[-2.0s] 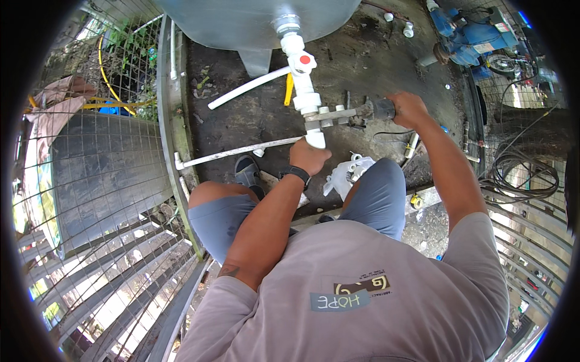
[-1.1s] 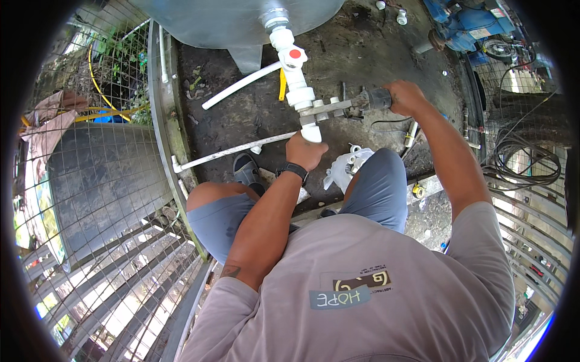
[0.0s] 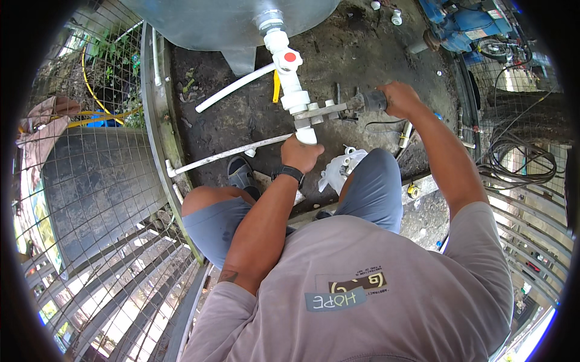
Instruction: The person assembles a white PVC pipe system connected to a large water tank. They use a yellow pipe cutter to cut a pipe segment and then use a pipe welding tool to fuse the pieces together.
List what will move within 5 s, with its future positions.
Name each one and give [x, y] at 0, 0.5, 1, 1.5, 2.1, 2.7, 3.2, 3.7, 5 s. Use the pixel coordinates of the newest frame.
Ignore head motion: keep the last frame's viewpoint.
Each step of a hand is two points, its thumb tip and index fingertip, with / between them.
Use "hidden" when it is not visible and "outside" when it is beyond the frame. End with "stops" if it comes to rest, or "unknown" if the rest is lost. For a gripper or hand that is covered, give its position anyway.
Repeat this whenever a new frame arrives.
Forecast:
right hand: [391, 107]/[380, 95] [391, 106]/[380, 96] [391, 106]/[380, 96] [391, 105]/[379, 95] [392, 106]/[380, 95] [391, 106]/[380, 96] [384, 101]/[378, 93] [380, 100]/[376, 91] [386, 99]/[380, 92]

